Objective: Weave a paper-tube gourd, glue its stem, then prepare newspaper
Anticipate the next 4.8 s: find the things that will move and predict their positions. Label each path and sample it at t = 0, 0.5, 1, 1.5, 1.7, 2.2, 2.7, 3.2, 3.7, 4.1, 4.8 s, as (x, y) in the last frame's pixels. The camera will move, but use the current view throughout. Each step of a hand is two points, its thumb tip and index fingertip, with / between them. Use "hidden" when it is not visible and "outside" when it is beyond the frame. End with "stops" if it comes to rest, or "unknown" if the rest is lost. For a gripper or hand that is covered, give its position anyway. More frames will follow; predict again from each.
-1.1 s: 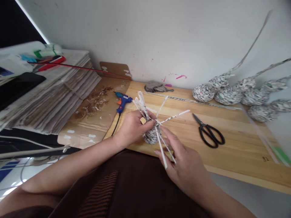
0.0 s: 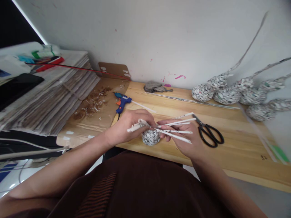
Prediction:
woven paper-tube gourd with loose spokes: (151, 134) (153, 135) (153, 136) (153, 136) (152, 133) (148, 127) stops
black-handled scissors: (207, 130) (207, 130) (207, 130) (207, 130) (207, 130) (207, 130) (202, 127) (202, 131) (177, 132) (174, 125) (173, 127)
left hand: (152, 125)/(155, 130) (156, 130)/(159, 134) (156, 131)/(160, 134) (154, 128)/(154, 129) (151, 123)/(152, 125) (152, 119)/(150, 119) (151, 119)/(151, 118) (152, 120)/(151, 117) (151, 122)/(151, 119) (150, 123)/(150, 119) (149, 124)/(152, 119)
right hand: (160, 127)/(158, 125) (164, 121)/(159, 125) (162, 121)/(159, 125) (157, 124)/(149, 124) (159, 119)/(153, 116) (159, 111)/(155, 110) (200, 125)/(200, 128) (205, 138)/(209, 137) (178, 135)/(180, 128) (176, 129)/(178, 124) (174, 132)/(181, 131)

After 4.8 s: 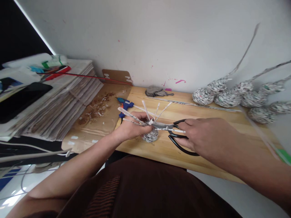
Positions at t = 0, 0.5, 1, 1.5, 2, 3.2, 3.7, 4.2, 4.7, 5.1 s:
woven paper-tube gourd with loose spokes: (151, 133) (150, 133) (145, 135) (111, 138) (112, 137) (145, 130) (144, 130) (144, 131) stops
black-handled scissors: (175, 131) (194, 129) (193, 130) hidden hidden (186, 129) stops
short cut piece of paper tube: hidden (110, 96) (110, 96) hidden hidden (147, 114) (147, 115) (151, 118) (154, 116) (147, 118)
left hand: (152, 129)/(154, 124) (152, 128)/(153, 126) (148, 131)/(149, 129) (109, 134)/(110, 132) (110, 132)/(111, 130) (148, 116)/(147, 126) (145, 114)/(148, 122) (145, 114)/(147, 123) (146, 116)/(148, 125) (147, 117)/(147, 127)
right hand: (177, 136)/(183, 135) (194, 131)/(198, 131) (186, 120)/(187, 122) (106, 104)/(110, 106) (102, 92)/(99, 92) (152, 120)/(155, 116) (155, 120)/(151, 115) (152, 122)/(146, 120) (152, 123)/(149, 122) (148, 123)/(145, 125)

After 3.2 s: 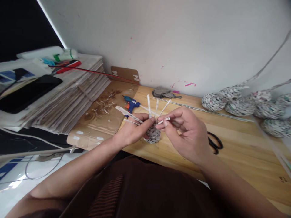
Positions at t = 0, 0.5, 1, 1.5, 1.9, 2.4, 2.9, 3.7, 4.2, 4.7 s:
woven paper-tube gourd with loose spokes: (152, 133) (151, 133) (151, 134) (152, 135) (152, 136) (152, 136) (151, 136) (151, 139) (153, 139) (154, 139)
short cut piece of paper tube: (164, 121) (162, 121) (167, 125) (169, 123) (161, 124) (161, 128) (154, 133) (154, 134) (158, 135) (155, 140)
left hand: (157, 119)/(154, 129) (154, 117)/(155, 124) (154, 117)/(155, 126) (155, 118)/(156, 128) (156, 119)/(154, 130) (155, 120)/(155, 128) (155, 121)/(155, 130) (154, 122)/(157, 131) (158, 124)/(159, 134) (159, 124)/(157, 136)
right hand: (163, 124)/(167, 121) (166, 125)/(162, 119) (162, 127)/(155, 123) (162, 127)/(158, 126) (157, 127)/(154, 128) (162, 136)/(162, 139) (162, 142)/(157, 137) (161, 144)/(155, 138) (163, 142)/(160, 140) (166, 146)/(158, 137)

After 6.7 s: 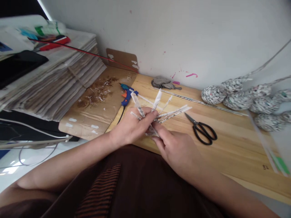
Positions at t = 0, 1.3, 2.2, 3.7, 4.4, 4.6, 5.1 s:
short cut piece of paper tube: (156, 131) (179, 165) (166, 133) (150, 150) hidden hidden hidden
right hand: (157, 137)/(152, 125) (168, 157)/(163, 159) (162, 128)/(154, 127) (149, 141)/(150, 150) (159, 131)/(164, 115) (163, 129)/(162, 121) (157, 133)/(156, 126)

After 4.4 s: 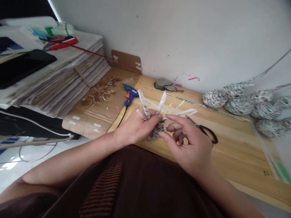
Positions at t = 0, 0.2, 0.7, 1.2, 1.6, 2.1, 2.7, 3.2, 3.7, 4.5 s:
woven paper-tube gourd with loose spokes: (156, 129) (156, 129) (155, 129) (157, 128) (156, 127) (157, 129) (159, 128) (164, 120) (161, 112) (162, 113)
left hand: (163, 115)/(160, 128) (163, 115)/(160, 128) (163, 114)/(160, 126) (164, 115)/(161, 127) (159, 136)/(166, 128) (157, 131)/(165, 126) (160, 131)/(163, 121) (161, 125)/(164, 113) (157, 120)/(165, 110) (158, 124)/(168, 113)
right hand: (161, 132)/(166, 116) (165, 130)/(164, 122) (158, 134)/(158, 127) (156, 135)/(159, 132) (156, 135)/(157, 129) (161, 133)/(158, 127) (174, 134)/(171, 127) (181, 122)/(182, 117) (168, 125)/(163, 133) (163, 123)/(162, 136)

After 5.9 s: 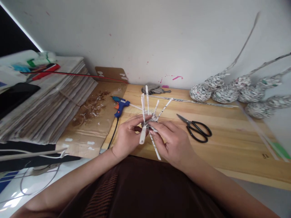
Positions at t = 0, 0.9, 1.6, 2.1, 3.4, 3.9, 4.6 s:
woven paper-tube gourd with loose spokes: (150, 123) (150, 125) (151, 127) (151, 127) (151, 128) (147, 122) (144, 118)
black-handled scissors: (195, 128) (195, 128) (195, 128) (195, 128) (195, 128) (190, 126) (184, 131)
left hand: (149, 128)/(152, 117) (150, 128)/(153, 118) (153, 129)/(154, 119) (152, 128)/(155, 118) (151, 131)/(156, 120) (147, 125)/(150, 115) (142, 123)/(141, 109)
right hand: (155, 134)/(149, 124) (157, 127)/(151, 125) (158, 127)/(154, 126) (158, 127)/(153, 127) (158, 129)/(154, 132) (192, 129)/(192, 131) (184, 138)/(183, 135)

